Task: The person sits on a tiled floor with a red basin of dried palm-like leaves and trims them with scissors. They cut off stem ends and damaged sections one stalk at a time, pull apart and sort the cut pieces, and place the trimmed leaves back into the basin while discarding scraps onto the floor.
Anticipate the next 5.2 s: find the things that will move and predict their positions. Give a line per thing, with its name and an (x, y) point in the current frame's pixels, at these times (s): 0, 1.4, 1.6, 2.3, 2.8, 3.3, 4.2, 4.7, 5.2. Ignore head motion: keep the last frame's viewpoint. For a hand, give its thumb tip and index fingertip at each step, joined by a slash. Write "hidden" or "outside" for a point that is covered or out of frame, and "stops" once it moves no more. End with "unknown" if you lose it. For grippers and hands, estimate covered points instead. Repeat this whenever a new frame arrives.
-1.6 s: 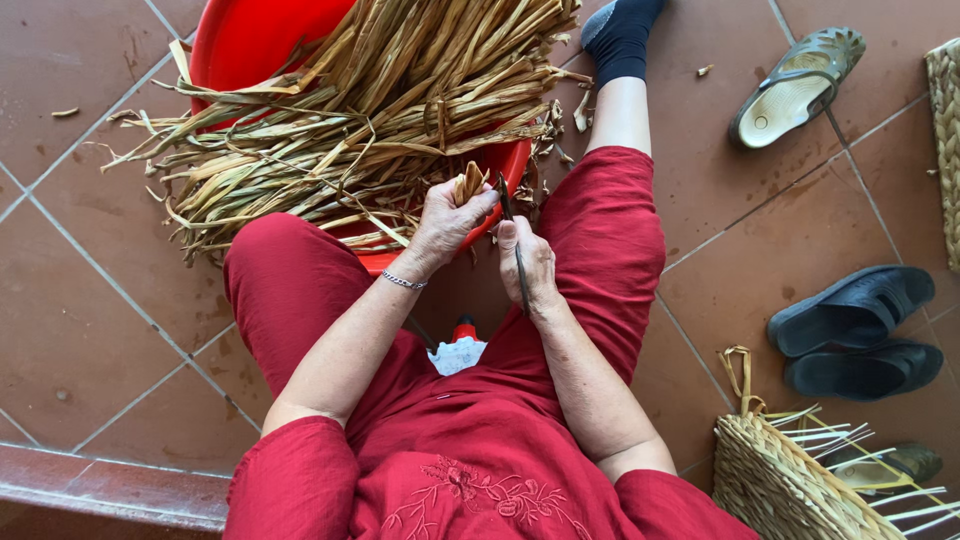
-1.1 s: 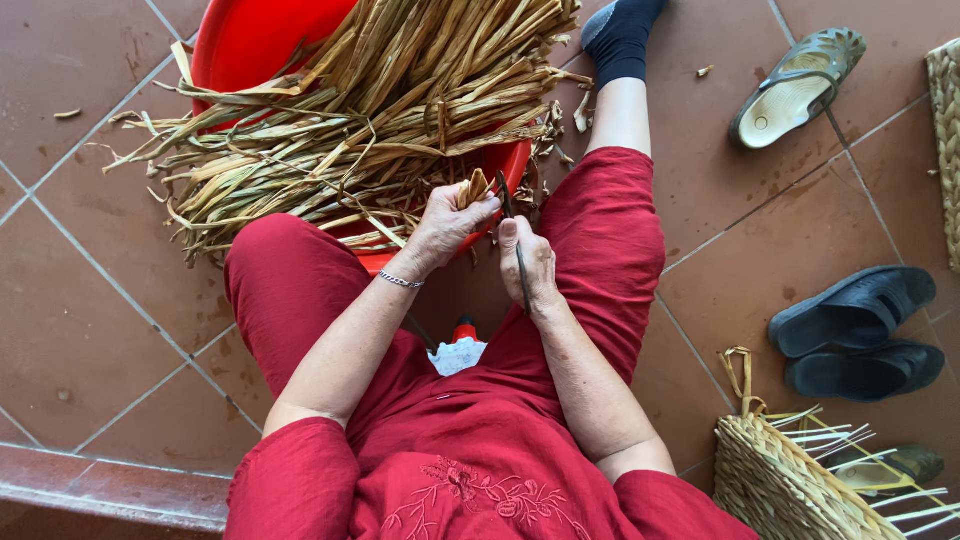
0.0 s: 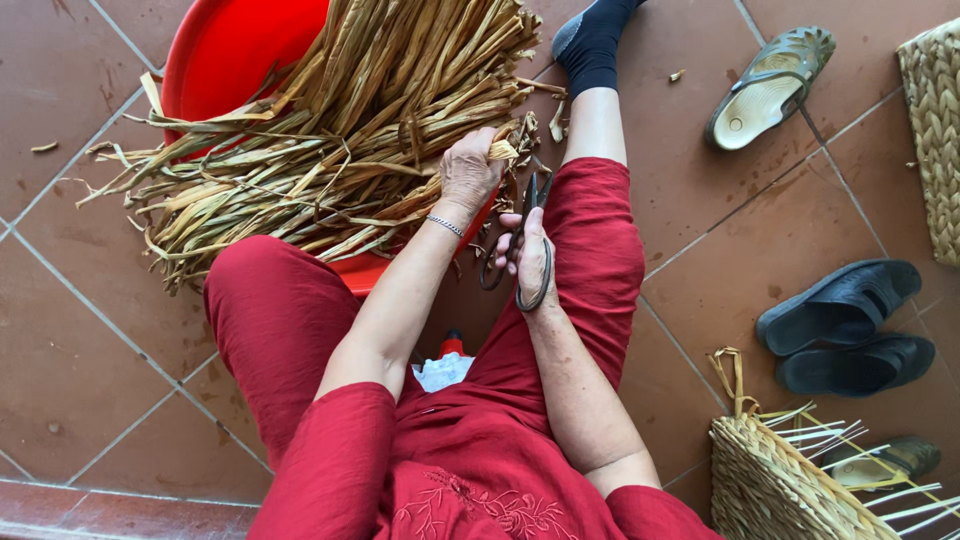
dark metal scissors: (526, 235) (489, 242) (490, 241) (531, 234) (521, 232) (484, 242) (489, 239) (526, 230) (526, 235)
bunch of dried leaf stalks: (495, 152) (442, 200) (446, 205) (475, 145) (471, 146) (434, 197) (442, 199) (364, 169) (439, 113)
left hand: (510, 140)/(504, 123) (474, 205)/(471, 207) (476, 214)/(475, 214) (504, 138)/(489, 119) (497, 144)/(490, 136) (466, 202)/(462, 200) (473, 209)/(472, 208) (389, 147)/(395, 158) (468, 95)/(456, 93)
right hand: (542, 197)/(500, 209) (474, 234)/(483, 240) (479, 232)/(482, 238) (567, 195)/(512, 214) (537, 198)/(496, 219) (468, 231)/(474, 225) (479, 229)/(479, 240) (543, 190)/(502, 205) (512, 203)/(498, 210)

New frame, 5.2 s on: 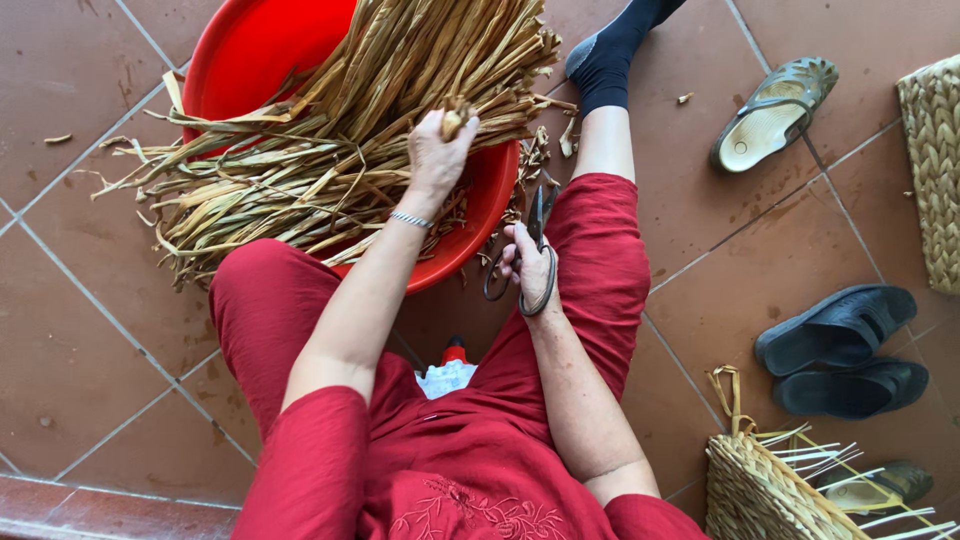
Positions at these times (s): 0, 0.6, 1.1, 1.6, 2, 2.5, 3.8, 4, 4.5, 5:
dark metal scissors: (531, 246) (522, 239) (492, 248) (494, 248) (494, 244) (538, 241) (497, 244) stops
bunch of dried leaf stalks: (451, 123) (457, 132) (445, 202) (450, 204) (455, 209) (444, 158) (454, 196) stops
left hand: (480, 107)/(469, 104) (486, 131)/(480, 122) (476, 206)/(473, 204) (482, 205)/(480, 208) (488, 212)/(485, 216) (477, 159)/(466, 151) (479, 207)/(478, 192) (479, 207)/(476, 191) (483, 205)/(484, 193) (485, 209)/(486, 200)
right hand: (519, 214)/(505, 220) (504, 215)/(493, 221) (481, 240)/(480, 233) (482, 236)/(486, 242) (484, 232)/(482, 240) (574, 208)/(517, 222) (487, 233)/(486, 230) stops

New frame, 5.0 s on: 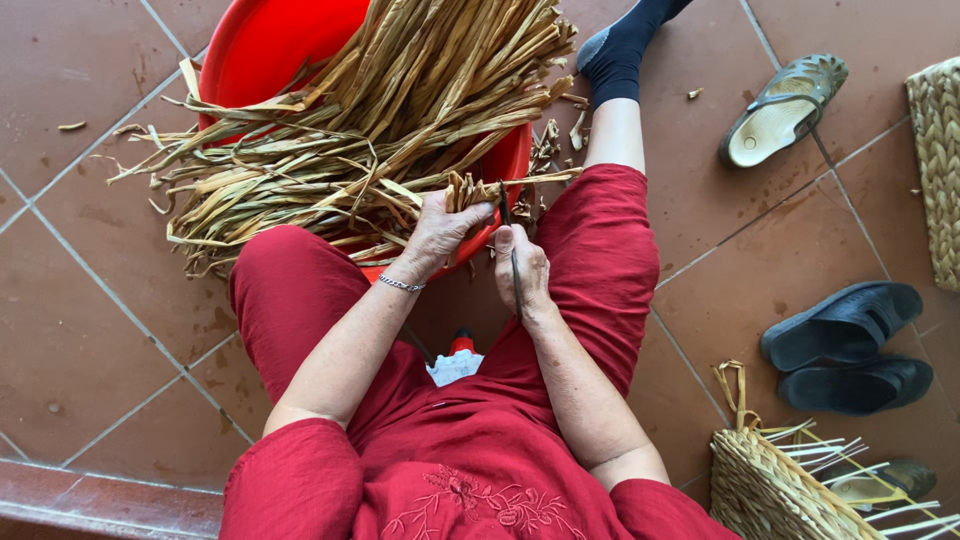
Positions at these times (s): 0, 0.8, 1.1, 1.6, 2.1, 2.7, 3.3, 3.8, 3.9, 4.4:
dark metal scissors: (507, 233) (505, 232) (504, 237) (508, 235) (510, 232) (565, 199) (529, 211) (519, 229) (511, 233) (507, 237)
bunch of dried leaf stalks: (466, 192) (464, 188) (462, 188) (469, 191) (471, 194) (458, 197) (478, 208) (452, 183) stops
left hand: (494, 201)/(495, 192) (491, 193)/(480, 174) (485, 185)/(486, 179) (491, 193)/(494, 191) (494, 201)/(498, 198) (492, 199)/(493, 199) (492, 209)/(490, 193) (478, 183)/(483, 178) (481, 185)/(485, 183) (485, 188)/(488, 192)
right hand: (500, 220)/(494, 228) (501, 219)/(492, 221) (488, 227)/(495, 220) (499, 223)/(500, 232) (502, 218)/(498, 227) (558, 151)/(551, 163) (503, 194)/(501, 194) (504, 212)/(496, 206) (498, 217)/(495, 207) (492, 223)/(495, 230)

